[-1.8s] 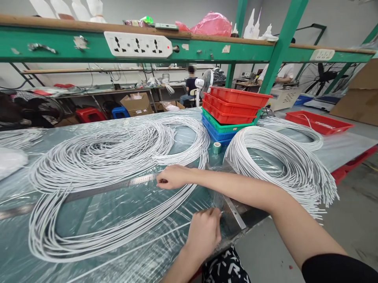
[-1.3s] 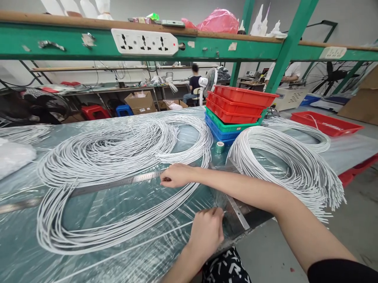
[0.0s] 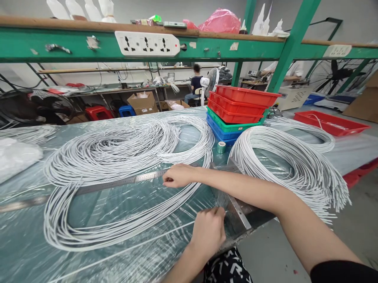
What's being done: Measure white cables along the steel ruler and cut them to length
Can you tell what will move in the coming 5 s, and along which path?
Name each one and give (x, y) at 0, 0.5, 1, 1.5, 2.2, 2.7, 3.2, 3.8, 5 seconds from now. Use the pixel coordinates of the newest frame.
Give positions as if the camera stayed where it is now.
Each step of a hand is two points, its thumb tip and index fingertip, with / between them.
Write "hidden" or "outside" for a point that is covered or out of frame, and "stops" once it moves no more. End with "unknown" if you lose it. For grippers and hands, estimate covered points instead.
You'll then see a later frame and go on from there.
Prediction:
white cable: (124, 251) (123, 252) (122, 253) (120, 238) outside outside outside (110, 249) hidden
left hand: (219, 216)/(220, 223) (219, 216)/(221, 222) (219, 216)/(221, 223) (220, 216)/(221, 223) (185, 276)/(201, 255) outside outside (54, 228)/(56, 222) outside
right hand: (165, 184)/(172, 185) (165, 184)/(172, 185) (165, 185)/(171, 186) (166, 185)/(171, 186) (164, 247)/(181, 237) unknown

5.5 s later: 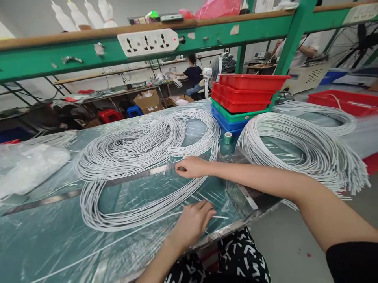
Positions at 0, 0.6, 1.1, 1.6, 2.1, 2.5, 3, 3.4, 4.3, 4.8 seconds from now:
left hand: (213, 210)/(211, 213) (221, 193)/(222, 198) (228, 196)/(229, 201) stops
right hand: (180, 173)/(181, 175) (180, 169)/(181, 171) (179, 169)/(181, 171) (180, 174)/(182, 177) (182, 181)/(183, 182) (185, 186)/(182, 180) (185, 185)/(184, 181) (185, 185)/(184, 182) stops

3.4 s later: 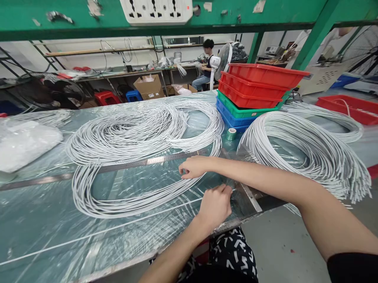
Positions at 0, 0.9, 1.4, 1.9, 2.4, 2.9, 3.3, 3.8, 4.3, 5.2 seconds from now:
white cable: (100, 233) (99, 233) (98, 233) (98, 242) (115, 242) outside (87, 238) (85, 225) (130, 216) hidden
left hand: (226, 193)/(227, 198) (226, 194)/(227, 197) (225, 193)/(227, 197) (226, 193)/(227, 198) (219, 185)/(221, 192) (163, 164)/(168, 168) (116, 222)/(120, 225) outside (68, 195)/(71, 192) (52, 250)/(69, 231)
right hand: (182, 178)/(182, 174) (183, 179)/(183, 176) (183, 180)/(183, 176) (184, 180)/(184, 177) (184, 179)/(181, 178) (151, 206)/(161, 208) (195, 126)/(198, 133) (242, 108)/(248, 114) (221, 144)/(224, 147) (180, 167)/(185, 165)

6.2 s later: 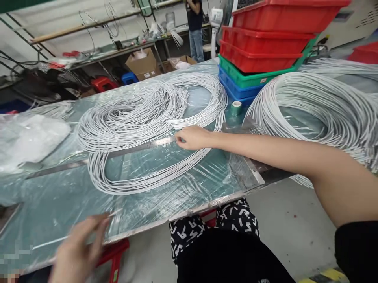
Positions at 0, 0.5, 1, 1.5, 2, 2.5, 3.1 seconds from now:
white cable: hidden outside outside outside (81, 223) (95, 207) (114, 190)
right hand: (180, 143)/(183, 144) (181, 145)/(184, 146) (182, 152)/(189, 151) (181, 145)/(186, 146) stops

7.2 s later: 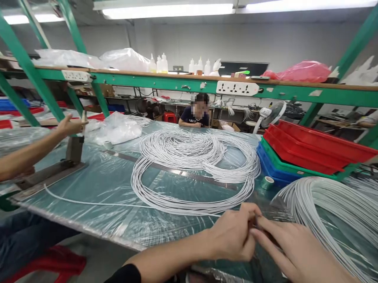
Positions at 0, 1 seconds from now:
white cable: (136, 206) (174, 166)
left hand: (254, 237)/(259, 216) (115, 166)/(115, 164)
right hand: (254, 231)/(258, 237) (327, 162)/(340, 179)

